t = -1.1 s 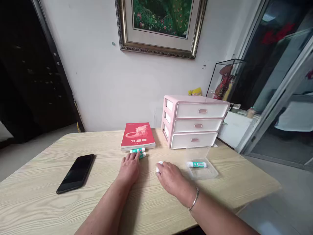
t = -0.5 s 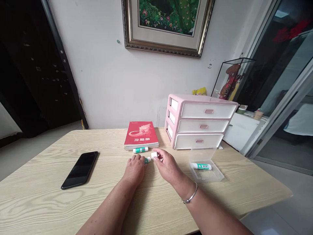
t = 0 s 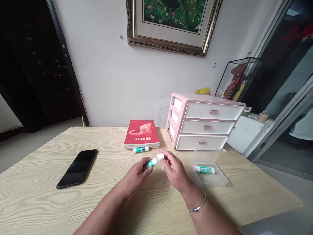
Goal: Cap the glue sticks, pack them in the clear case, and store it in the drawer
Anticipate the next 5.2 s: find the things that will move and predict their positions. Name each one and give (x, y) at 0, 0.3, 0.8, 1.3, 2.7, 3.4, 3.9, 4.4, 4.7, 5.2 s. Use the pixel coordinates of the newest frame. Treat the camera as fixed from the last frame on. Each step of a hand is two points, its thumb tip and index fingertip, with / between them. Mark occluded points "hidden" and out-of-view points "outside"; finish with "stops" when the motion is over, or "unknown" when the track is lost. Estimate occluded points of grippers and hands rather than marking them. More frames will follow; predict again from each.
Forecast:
green and white glue stick: (152, 163) (149, 163) (150, 166) (150, 167) (155, 169) (133, 169) (149, 169) (158, 171) (200, 161) (206, 173)
white glue stick cap: (160, 157) (159, 159) (156, 164) (155, 164) (160, 168) (135, 160) (151, 159) (160, 161) (192, 153) (199, 171)
left hand: (152, 166)/(154, 166) (152, 164)/(153, 166) (154, 168)/(156, 168) (153, 169)/(151, 177) (153, 172)/(155, 167) (136, 155)/(135, 169) (145, 157)/(152, 166) (148, 165)/(156, 151) (148, 161)/(152, 151) (148, 160)/(151, 154)
right hand: (163, 159)/(159, 150) (162, 161)/(159, 151) (157, 166)/(154, 158) (157, 167)/(153, 161) (159, 157)/(165, 173) (161, 157)/(164, 170) (151, 171)/(152, 161) (156, 174)/(154, 167) (197, 162)/(193, 151) (213, 177)/(203, 170)

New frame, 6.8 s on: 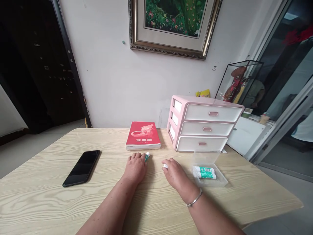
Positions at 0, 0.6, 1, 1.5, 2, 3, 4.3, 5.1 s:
green and white glue stick: (146, 157) (151, 160) (153, 164) (153, 166) (153, 168) (153, 168) (140, 170) (154, 169)
white glue stick cap: (165, 166) (164, 156) (162, 158) (159, 162) (159, 165) (158, 165) (143, 163) (155, 162)
left hand: (146, 162)/(146, 156) (152, 163)/(153, 163) (156, 166)/(154, 170) (156, 168)/(154, 172) (157, 170)/(155, 176) (155, 171)/(155, 174) (142, 158)/(141, 173) (150, 161)/(158, 155)
right hand: (165, 167)/(161, 162) (164, 157)/(162, 151) (163, 159)/(161, 152) (162, 163)/(157, 156) (159, 165)/(156, 161) (158, 165)/(156, 163) (160, 163)/(155, 166) (155, 171)/(154, 162)

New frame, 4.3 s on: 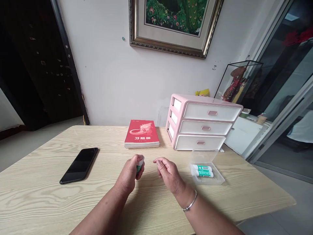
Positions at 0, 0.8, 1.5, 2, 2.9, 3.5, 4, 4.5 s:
green and white glue stick: (138, 168) (152, 167) (204, 174) (202, 173) (156, 174) stops
white glue stick cap: (141, 161) (153, 160) (199, 173) hidden hidden hidden hidden hidden
clear plastic case: (206, 172) (206, 172) (206, 172) (205, 175) (160, 175) (163, 178) (162, 178) (164, 181)
left hand: (141, 156)/(140, 171) (149, 159)/(157, 154) (153, 162)/(155, 160) (153, 164)/(154, 163) (149, 163)/(149, 156) (150, 190)/(154, 170) (146, 188)/(155, 172) (152, 193)/(156, 175)
right hand: (158, 161)/(153, 164) (153, 169)/(152, 160) (210, 177)/(203, 171) (216, 173)/(212, 168) (172, 161)/(172, 145) (174, 186)/(167, 173) (174, 183)/(165, 175) (171, 189)/(165, 175)

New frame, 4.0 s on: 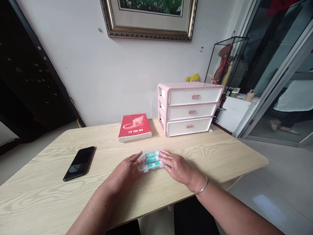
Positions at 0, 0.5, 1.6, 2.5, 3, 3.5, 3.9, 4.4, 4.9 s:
clear plastic case: (152, 161) (154, 164) (153, 162) (154, 161) (153, 161) (152, 153) (196, 122) (198, 127) (199, 132)
white drawer with pink handle: (190, 127) (190, 127) (190, 127) (189, 128) (190, 131) (200, 141) (202, 142) stops
left hand: (141, 172)/(148, 158) (146, 175)/(149, 160) (149, 168)/(147, 157) (149, 168)/(149, 153) (148, 168)/(148, 154) (148, 158)/(143, 148) (189, 128)/(179, 118) (192, 133)/(185, 126) (189, 135)/(189, 130)
right hand: (165, 164)/(157, 159) (163, 169)/(157, 159) (170, 155)/(167, 150) (190, 120)/(188, 127) (190, 126)/(188, 128) (201, 138)/(199, 141) stops

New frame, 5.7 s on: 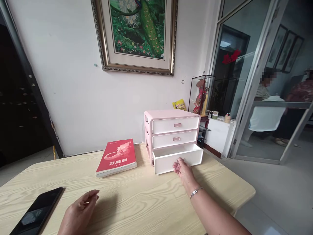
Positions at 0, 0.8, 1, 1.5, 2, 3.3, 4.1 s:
white drawer with pink handle: (179, 161) (174, 154) stops
left hand: (98, 196)/(99, 193) (102, 197)/(105, 194) (99, 198)/(103, 195) (101, 181)/(102, 157) (59, 179)/(53, 133) (82, 165)/(77, 132) (85, 164)/(81, 133)
right hand: (178, 156)/(177, 161) (173, 150)/(173, 155) (170, 154)/(172, 158) (135, 169)/(134, 151) (126, 153)/(127, 126) (130, 145)/(132, 125) (129, 145)/(131, 125)

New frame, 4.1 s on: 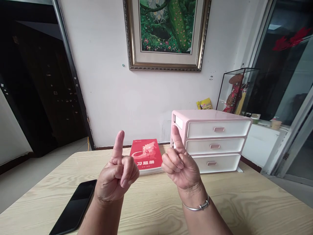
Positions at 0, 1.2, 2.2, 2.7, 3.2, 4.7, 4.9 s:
clear plastic case: hidden hidden hidden hidden (213, 175) (203, 167) (208, 166)
white drawer with pink handle: (212, 164) (212, 164) (210, 166) (222, 180) (232, 193) stops
left hand: (127, 170)/(122, 132) (142, 196)/(145, 196) stops
right hand: (178, 154)/(173, 127) (181, 175)/(180, 172) (209, 160)/(206, 161) (221, 173)/(219, 177) (227, 187)/(229, 188) (207, 168)/(204, 157) (217, 174)/(207, 158)

